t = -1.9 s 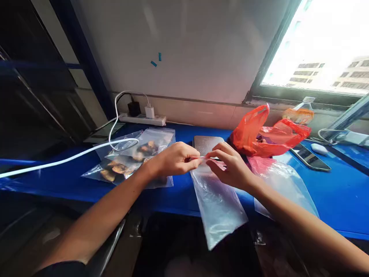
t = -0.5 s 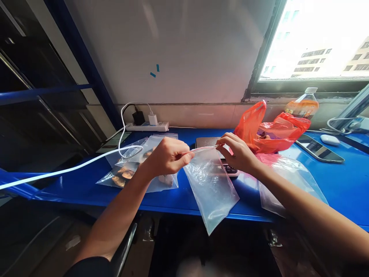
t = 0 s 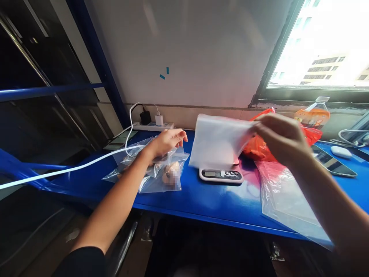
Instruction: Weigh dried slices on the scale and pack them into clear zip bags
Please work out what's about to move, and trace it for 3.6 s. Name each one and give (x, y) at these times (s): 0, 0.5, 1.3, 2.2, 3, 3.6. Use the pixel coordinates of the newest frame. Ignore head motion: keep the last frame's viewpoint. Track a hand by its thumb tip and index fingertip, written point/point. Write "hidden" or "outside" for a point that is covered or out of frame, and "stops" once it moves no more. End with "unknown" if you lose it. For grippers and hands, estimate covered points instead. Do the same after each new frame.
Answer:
clear zip bag: (220, 142) (247, 157) (301, 189) stops
clear zip bag: (163, 150) (163, 151) (165, 153) (164, 155) (200, 164) (198, 175)
left hand: (186, 135)/(185, 144) (172, 143)/(173, 142) (178, 143)/(176, 144) (178, 145)/(175, 145) (217, 154)/(217, 155) (209, 148)/(209, 149)

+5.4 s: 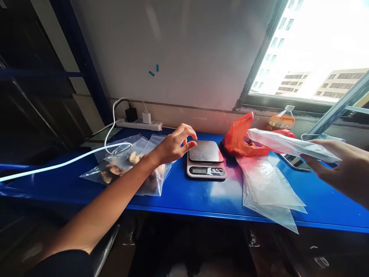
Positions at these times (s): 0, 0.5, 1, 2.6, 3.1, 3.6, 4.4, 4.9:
clear zip bag: (291, 145) (285, 136) (281, 128) (204, 132) (207, 133) (194, 186) (194, 198) (189, 186)
left hand: (197, 144)/(196, 141) (192, 143)/(193, 140) (192, 148)/(194, 145) (194, 135)/(192, 136) (183, 124)/(184, 134) (191, 150)/(178, 157) (200, 161)/(196, 160) (196, 149)/(196, 142)

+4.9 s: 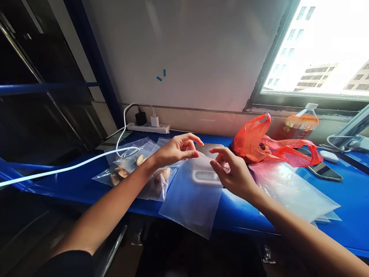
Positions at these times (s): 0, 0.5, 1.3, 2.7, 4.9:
clear zip bag: (193, 192) (197, 191) (200, 211) (197, 195) (303, 194)
left hand: (201, 153)/(202, 146) (195, 153)/(192, 156) (204, 168)/(203, 171) (200, 156)/(199, 157) (172, 145)/(171, 131)
right hand: (212, 161)/(209, 152) (216, 164)/(211, 156) (212, 170)/(206, 151) (214, 168)/(214, 159) (283, 171)/(281, 158)

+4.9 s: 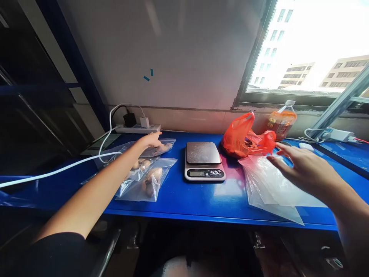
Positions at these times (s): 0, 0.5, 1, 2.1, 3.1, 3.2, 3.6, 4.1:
clear zip bag: (160, 147) (164, 146) (172, 140) (188, 152) (189, 150) (189, 150) (184, 149) (182, 136)
left hand: (164, 147)/(162, 133) (162, 142)/(166, 133) (161, 133)/(173, 123) (195, 154)/(196, 155) (192, 147)/(192, 149) (191, 147)/(191, 147) (175, 134)/(173, 136) (162, 120)/(160, 121)

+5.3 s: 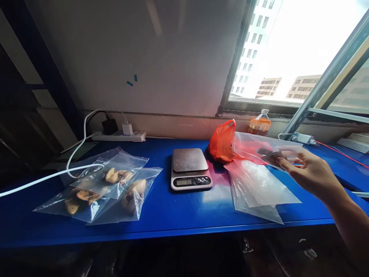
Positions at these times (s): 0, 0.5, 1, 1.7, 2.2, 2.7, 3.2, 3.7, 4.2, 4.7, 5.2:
clear zip bag: (265, 151) (248, 133) (249, 123) (169, 152) (183, 143) (188, 143) (195, 145) (185, 147) (203, 128) (201, 130) (186, 137)
right hand: (275, 158)/(276, 154) (254, 126)/(255, 128) (260, 109)/(261, 108) (198, 147)/(195, 155) (199, 146)/(199, 148) (205, 144)/(205, 144) (209, 147)/(210, 145) (202, 146)/(202, 146) (217, 137)/(219, 136) (215, 138)/(216, 137) (202, 145)/(203, 143)

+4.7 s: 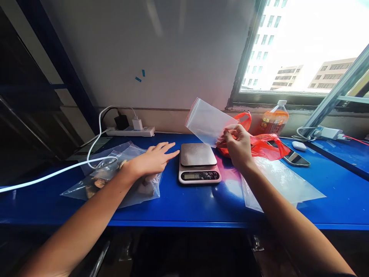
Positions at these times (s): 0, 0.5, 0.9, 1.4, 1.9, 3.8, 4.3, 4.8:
clear zip bag: (210, 123) (195, 131) (187, 172) (191, 209) (187, 204) hidden (284, 182) (284, 182)
left hand: (167, 161)/(181, 153) (169, 132)/(173, 139) (175, 144)/(175, 152) (190, 163)/(185, 171) (187, 160)/(181, 169) unknown
right hand: (225, 132)/(226, 130) (211, 138)/(213, 136) (217, 132)/(212, 135) (199, 164)/(194, 156) (194, 161)/(194, 157) unknown

